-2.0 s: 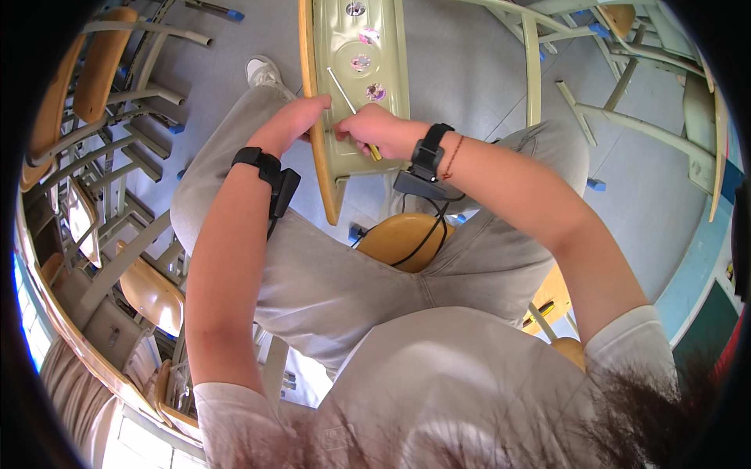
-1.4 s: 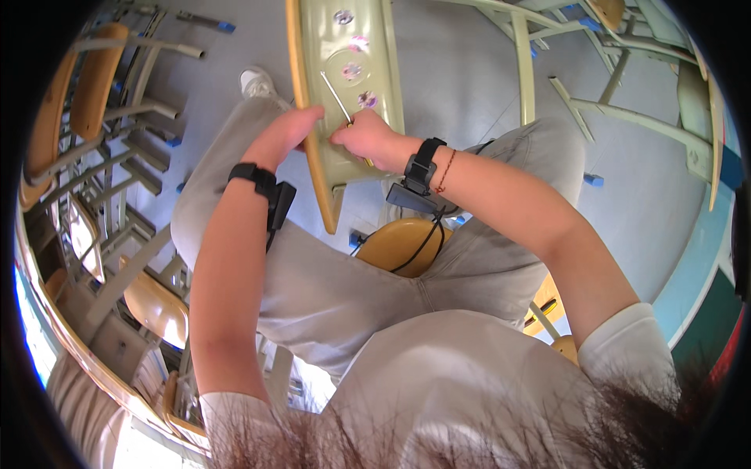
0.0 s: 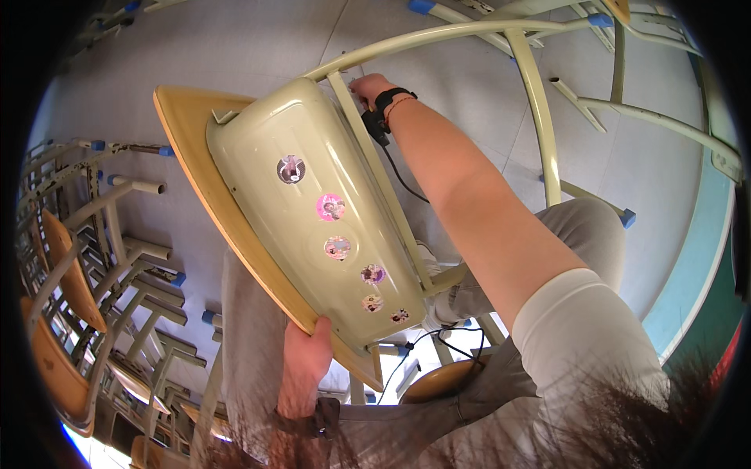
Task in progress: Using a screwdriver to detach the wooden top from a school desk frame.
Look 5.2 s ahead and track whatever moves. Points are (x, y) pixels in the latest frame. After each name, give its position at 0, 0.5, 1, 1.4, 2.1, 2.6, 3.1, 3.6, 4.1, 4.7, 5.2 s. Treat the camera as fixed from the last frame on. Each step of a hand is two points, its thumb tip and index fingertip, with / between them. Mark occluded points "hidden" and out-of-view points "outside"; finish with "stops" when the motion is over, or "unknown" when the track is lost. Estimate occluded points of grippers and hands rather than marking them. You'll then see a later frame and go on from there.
school desk with wooden top and stickered metal tray: (343, 234) (340, 236) (333, 226) (336, 217) (330, 220) (338, 221) (339, 225) (351, 211) (348, 217) (346, 210) (355, 227)
yellow and black screwdriver: (363, 73) (393, 97) hidden hidden hidden hidden (416, 201) (425, 209) hidden hidden (450, 253)
left hand: (324, 314)/(325, 300) (312, 302)/(314, 293) (329, 326)/(323, 304) (330, 317)/(326, 298) (328, 319)/(323, 299) (329, 319)/(324, 302) (323, 318)/(320, 300) (326, 307)/(323, 290) (323, 318)/(320, 301) (322, 320)/(319, 302) (329, 333)/(325, 312)
right hand: (349, 87)/(358, 94) (393, 116)/(396, 123) (372, 190)/(385, 207) (355, 230)/(366, 224) (354, 236)/(370, 216) (359, 241)/(365, 229) (409, 211)/(408, 223) (419, 221)/(420, 226) (430, 199)/(435, 204) (448, 273)/(451, 249) (466, 271)/(464, 254)

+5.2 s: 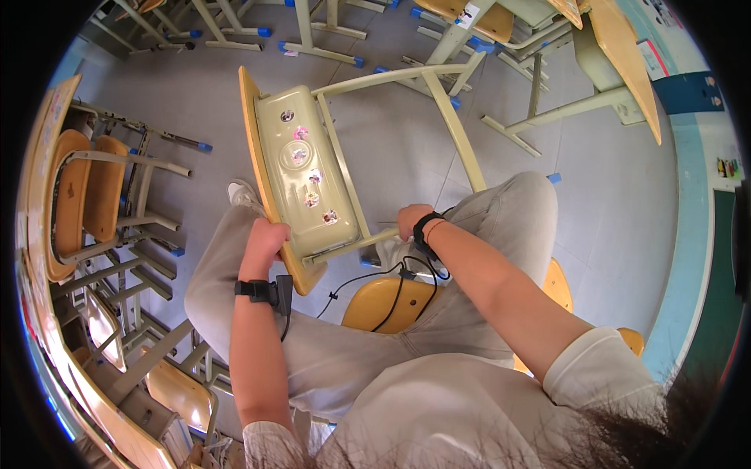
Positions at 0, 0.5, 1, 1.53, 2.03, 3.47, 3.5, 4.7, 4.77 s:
school desk with wooden top and stickered metal tray: (319, 171) (324, 170) (326, 168) (334, 166) (339, 168) (344, 192) (345, 191) (351, 200) (347, 202)
yellow and black screwdriver: (397, 223) (400, 222) (410, 219) (420, 208) (419, 207) (428, 210) (429, 210) (458, 190) (457, 187)
left hand: (287, 229)/(289, 225) (289, 228)/(290, 224) (287, 212)/(288, 211) (285, 192)/(285, 193) (282, 218)/(275, 177) (265, 203)/(261, 158) (265, 202)/(256, 152) (310, 221)/(305, 168) (318, 218)/(312, 162)
right hand: (410, 237)/(410, 227) (416, 236)/(417, 225) (425, 228)/(427, 217) (425, 225)/(435, 212) (423, 224)/(433, 210) (448, 226)/(447, 214) (449, 227)/(448, 214) (477, 214)/(475, 195) (478, 214)/(478, 194)

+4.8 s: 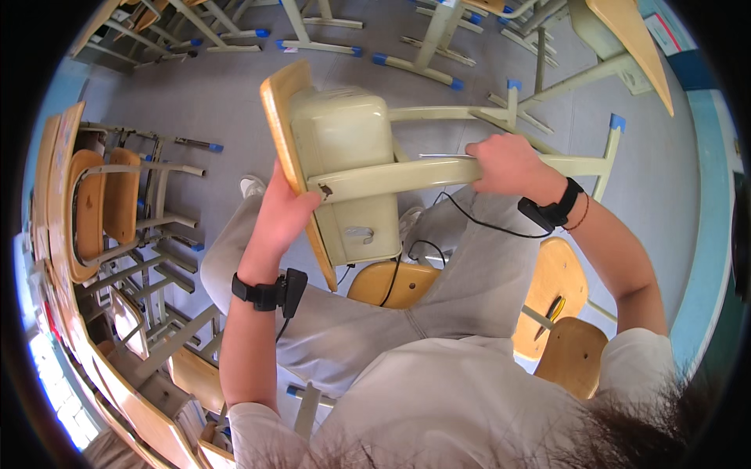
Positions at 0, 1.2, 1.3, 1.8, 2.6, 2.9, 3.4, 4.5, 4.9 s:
school desk with wooden top and stickered metal tray: (352, 174) (393, 171) (386, 174) (363, 171) stops
yellow and black screwdriver: (465, 155) (498, 136) (491, 139) (466, 137) (467, 131) (417, 109) (367, 93) (371, 104) (371, 105)
left hand: (323, 189)/(315, 137) (345, 189)/(309, 136) (339, 188)/(307, 135) (319, 178)/(315, 123) (318, 169)/(312, 117) (322, 163)/(310, 105) (315, 127)/(304, 96) (315, 137)/(305, 100) (315, 138)/(306, 100)
right hand: (489, 181)/(487, 161) (501, 155)/(498, 135) (497, 161)/(493, 140) (486, 161)/(481, 143) (479, 154)/(472, 130) (415, 121)/(412, 109) (373, 99)/(373, 95) (376, 106)/(376, 103) (374, 110)/(375, 107)

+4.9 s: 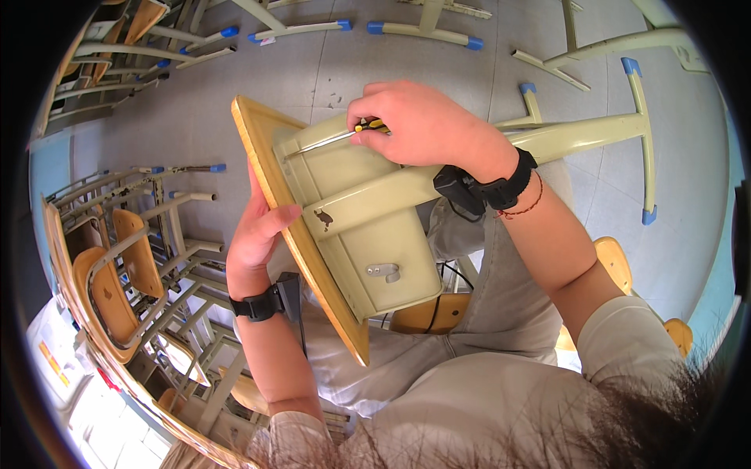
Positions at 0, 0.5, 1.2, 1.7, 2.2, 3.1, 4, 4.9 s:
yellow and black screwdriver: (356, 130) (356, 129) (357, 129) (341, 126) (353, 127) (362, 118) (364, 122) (370, 121)
left hand: (297, 206)/(275, 141) (296, 205)/(274, 145) (296, 206)/(275, 145) (296, 199)/(272, 129) (301, 198)/(274, 126) (305, 196)/(276, 125) (304, 200)/(273, 129) (312, 197)/(279, 124)
right hand: (361, 137)/(362, 129) (363, 133)/(363, 124) (355, 136)/(369, 122) (351, 126)/(387, 113) (362, 126)/(409, 128) (369, 126)/(393, 109) (369, 132)/(391, 111) (364, 126)/(398, 121)

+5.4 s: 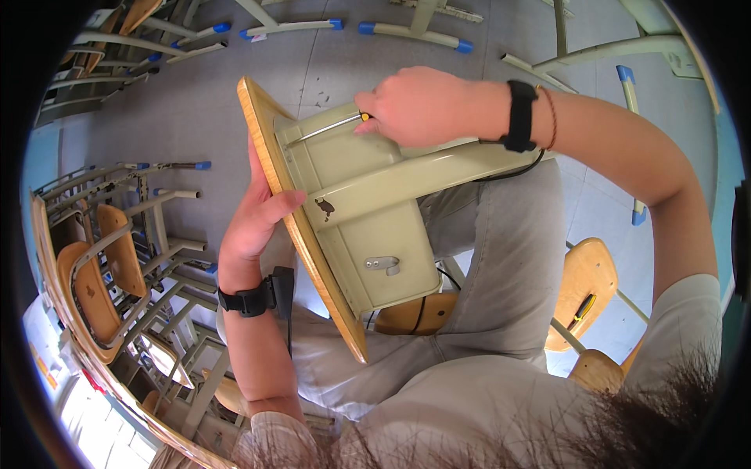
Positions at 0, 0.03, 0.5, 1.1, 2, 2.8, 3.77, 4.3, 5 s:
right hand: (366, 123)/(382, 104) (367, 124)/(381, 108) (414, 118)/(402, 109) (406, 133)/(421, 134) (408, 122)/(414, 119) (406, 128)/(415, 128) (409, 110)/(409, 102) (413, 124)/(413, 104) (410, 111)/(406, 93)

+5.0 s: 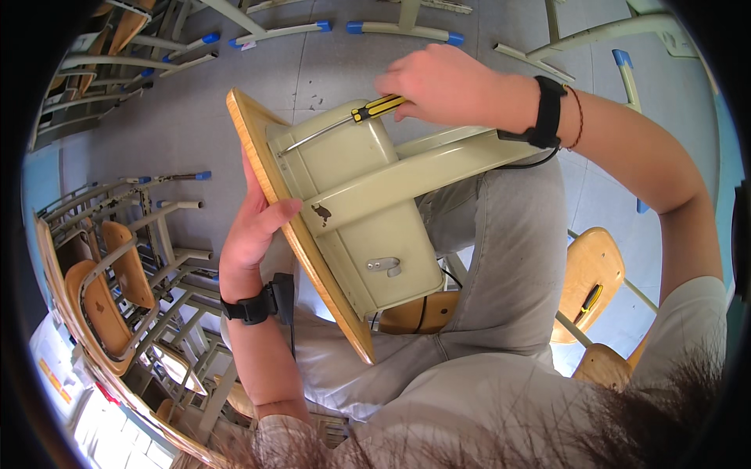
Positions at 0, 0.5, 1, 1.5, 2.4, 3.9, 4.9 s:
right hand: (402, 112)/(397, 94) (402, 109)/(398, 94) (409, 121)/(400, 111) (410, 127)/(405, 111) (409, 121)/(405, 112) (401, 113)/(387, 90) (382, 112)/(377, 97)

